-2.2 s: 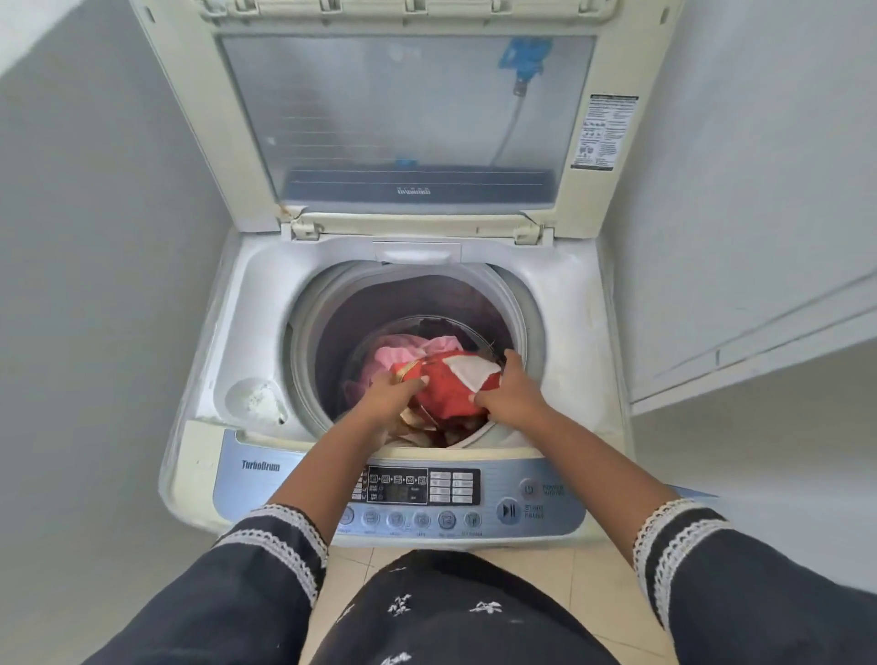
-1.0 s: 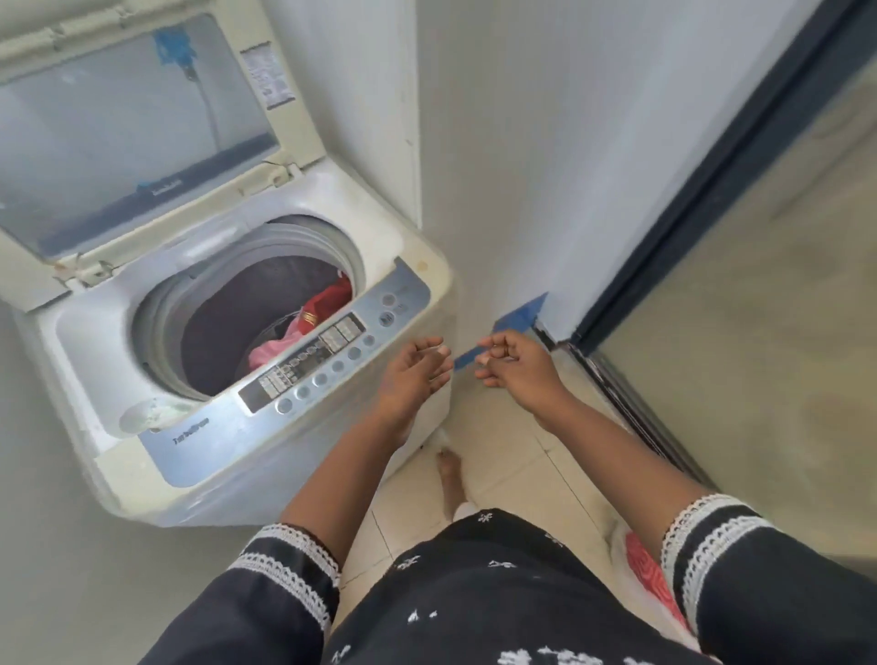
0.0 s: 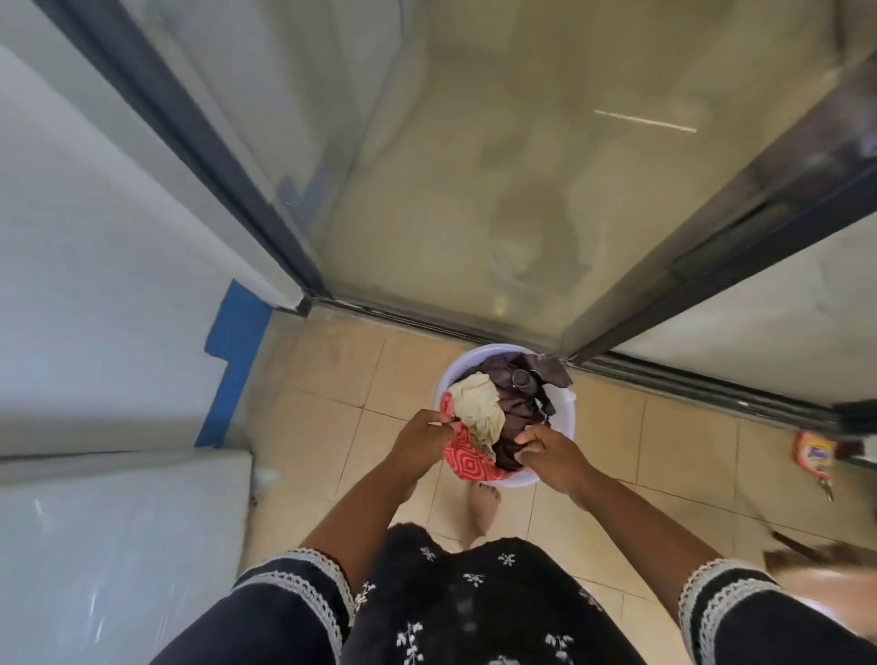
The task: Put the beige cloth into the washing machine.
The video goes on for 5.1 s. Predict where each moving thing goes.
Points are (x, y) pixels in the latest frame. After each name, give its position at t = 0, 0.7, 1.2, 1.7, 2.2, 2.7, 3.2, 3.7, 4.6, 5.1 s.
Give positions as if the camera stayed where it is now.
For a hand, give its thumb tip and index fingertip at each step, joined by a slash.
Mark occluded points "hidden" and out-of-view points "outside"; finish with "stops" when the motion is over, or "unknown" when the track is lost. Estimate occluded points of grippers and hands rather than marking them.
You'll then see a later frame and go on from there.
beige cloth: (477, 404) (481, 396) (482, 393) (489, 457) (482, 436) (459, 435) (472, 420) (443, 463) (87, 552) outside
left hand: (457, 433)/(454, 426) (482, 434)/(477, 423) (474, 466)/(474, 419) (471, 495)/(460, 415) (421, 453)/(413, 439) (464, 469)/(442, 417) (432, 512)/(405, 459) (423, 534)/(424, 500) outside outside
right hand: (521, 456)/(518, 446) (483, 449)/(481, 437) (480, 445)/(484, 456) (503, 410)/(484, 436) (644, 407)/(626, 441) (451, 515)/(477, 420) (490, 455)/(474, 431) (481, 530)/(465, 477) outside outside

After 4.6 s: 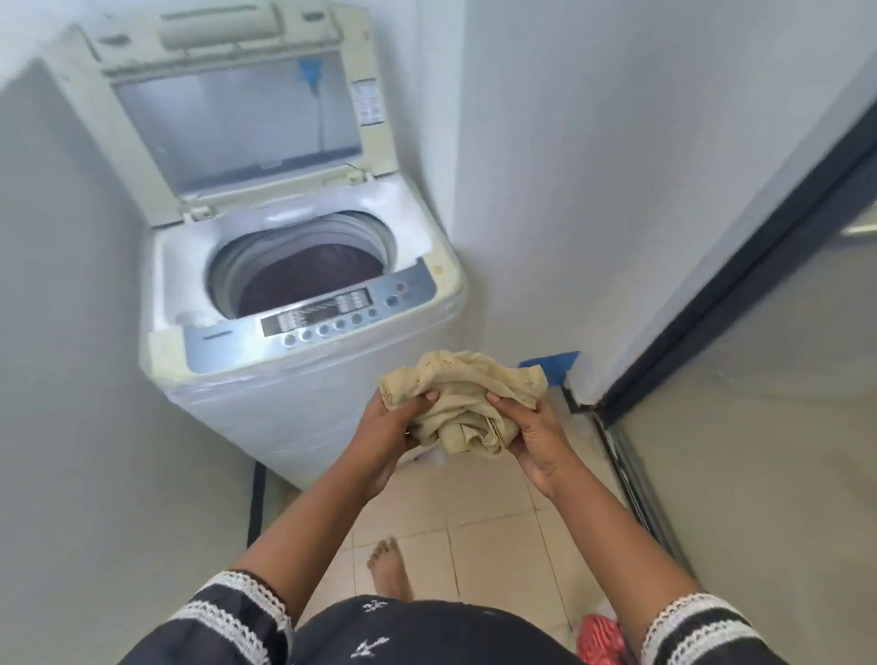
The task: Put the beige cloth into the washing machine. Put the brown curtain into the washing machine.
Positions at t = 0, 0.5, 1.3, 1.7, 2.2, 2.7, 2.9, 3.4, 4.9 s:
beige cloth: (460, 399) (360, 311) (305, 291) (306, 303) (306, 303) hidden hidden hidden hidden
left hand: (438, 399)/(428, 383) (297, 279)/(301, 273) (257, 250)/(231, 268) (260, 260)/(260, 270) (290, 272)/(301, 276) (430, 416)/(435, 419) (515, 502)/(514, 502) outside outside
right hand: (488, 402)/(492, 383) (346, 273)/(371, 261) (308, 235)/(332, 233) (318, 230)/(326, 232) (378, 260)/(382, 254) (536, 479)/(542, 469) (619, 618)/(630, 607) outside outside

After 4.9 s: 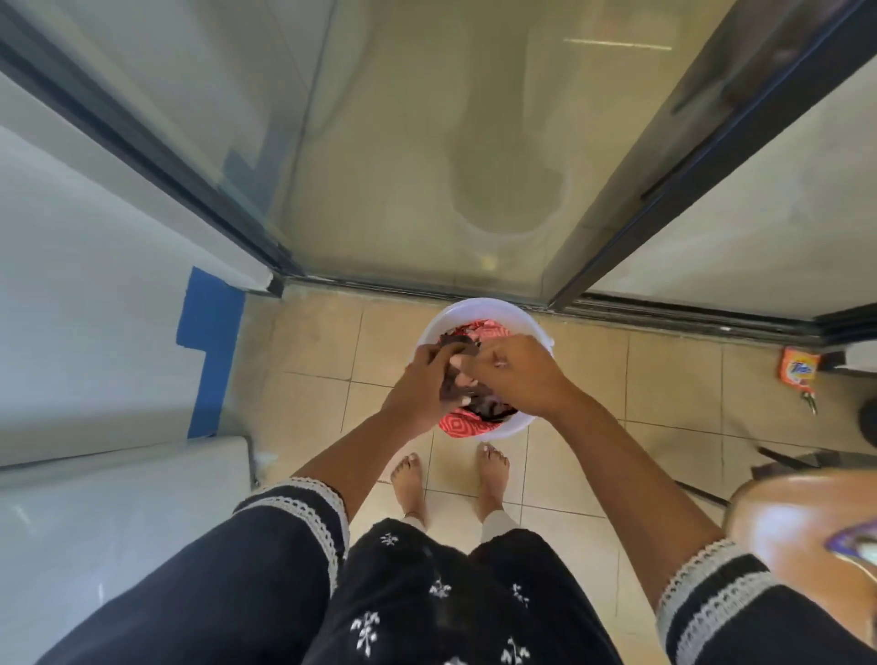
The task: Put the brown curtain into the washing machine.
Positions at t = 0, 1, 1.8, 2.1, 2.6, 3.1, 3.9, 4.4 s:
brown curtain: (473, 383) (462, 363) (438, 344) (463, 387) (400, 316) (411, 370) (415, 362) (417, 357)
left hand: (465, 401)/(462, 348) (311, 345)/(250, 310) (396, 296)/(442, 316) (423, 364)/(387, 365) (407, 393)/(407, 352) (403, 364)/(420, 369) unknown
right hand: (452, 359)/(467, 385) (516, 295)/(500, 292) (440, 442)/(506, 305) (541, 382)/(528, 320) (307, 436)/(269, 297) (439, 419)/(462, 345) (422, 464)/(446, 287) (454, 412)/(466, 302)

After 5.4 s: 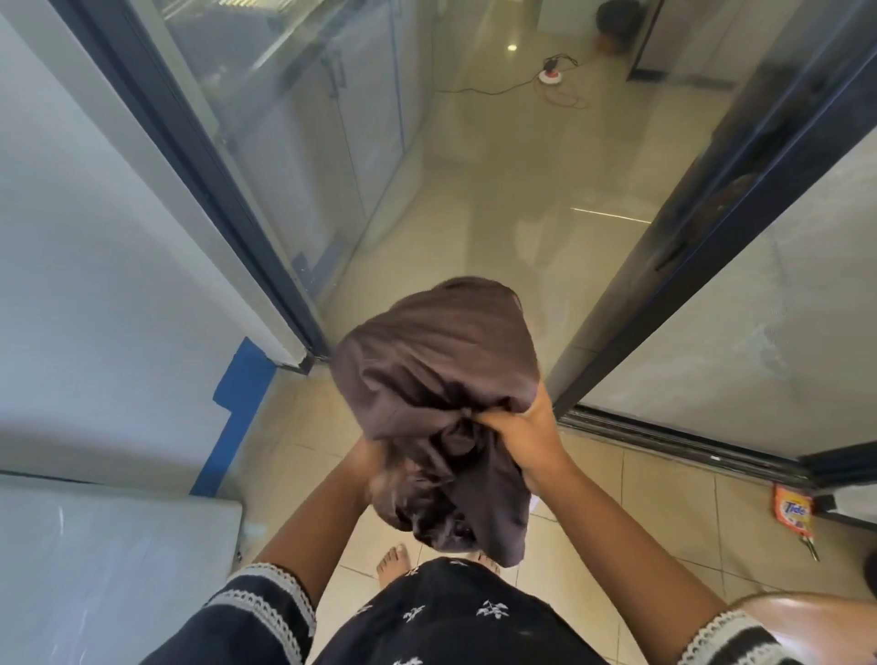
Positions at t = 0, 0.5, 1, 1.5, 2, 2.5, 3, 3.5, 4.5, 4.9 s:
brown curtain: (443, 398) (454, 409) (446, 386) (483, 413) (396, 431) (254, 494) outside outside outside outside
left hand: (415, 418)/(435, 413) (465, 431)/(426, 379) (388, 398)/(423, 404) (488, 483)/(430, 376) (372, 466)/(364, 446) (215, 530)/(218, 507) outside outside outside outside
right hand: (459, 419)/(502, 359) (466, 430)/(444, 364) (488, 445)/(522, 348) (506, 430)/(475, 361) (459, 412)/(446, 371) (303, 519)/(303, 443) outside outside outside outside

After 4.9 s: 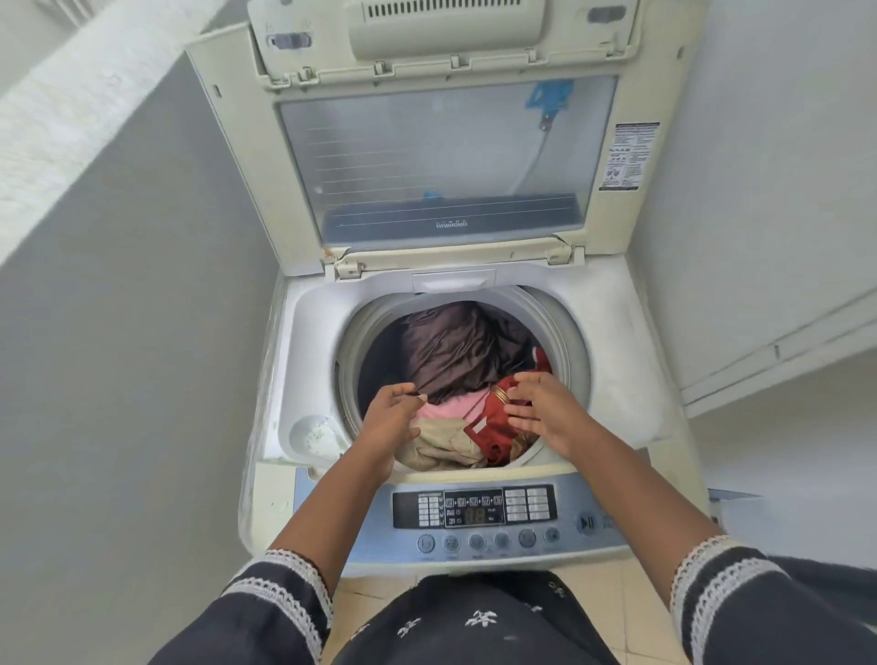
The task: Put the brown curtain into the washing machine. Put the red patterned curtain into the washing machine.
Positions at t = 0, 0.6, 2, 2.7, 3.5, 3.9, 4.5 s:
left hand: (422, 397)/(415, 387) (465, 552)/(466, 522) outside outside outside outside outside
right hand: (511, 394)/(512, 380) (567, 585)/(566, 565) outside outside outside outside unknown

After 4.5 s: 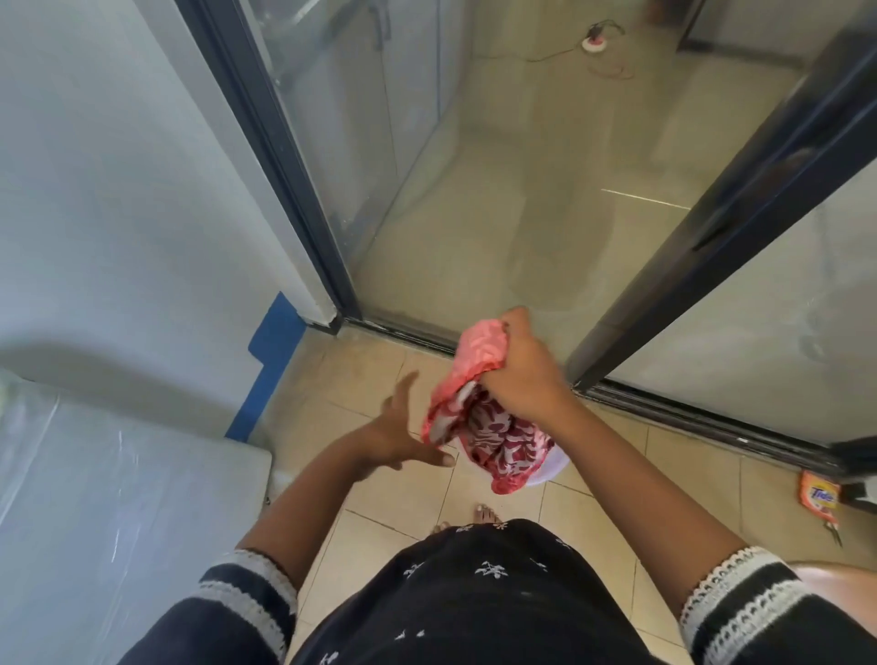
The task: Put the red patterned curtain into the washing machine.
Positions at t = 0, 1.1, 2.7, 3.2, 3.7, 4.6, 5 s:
red patterned curtain: (486, 409) (484, 407) (440, 421) (462, 431) (451, 411) (435, 374) (448, 359)
left hand: (454, 468)/(422, 374) (492, 447)/(436, 356) unknown
right hand: (481, 354)/(492, 330) (496, 389)/(480, 326) (469, 460)/(511, 351) (506, 440)/(511, 372) (442, 457)/(469, 339) (459, 420)/(472, 288) (472, 385)/(503, 332)

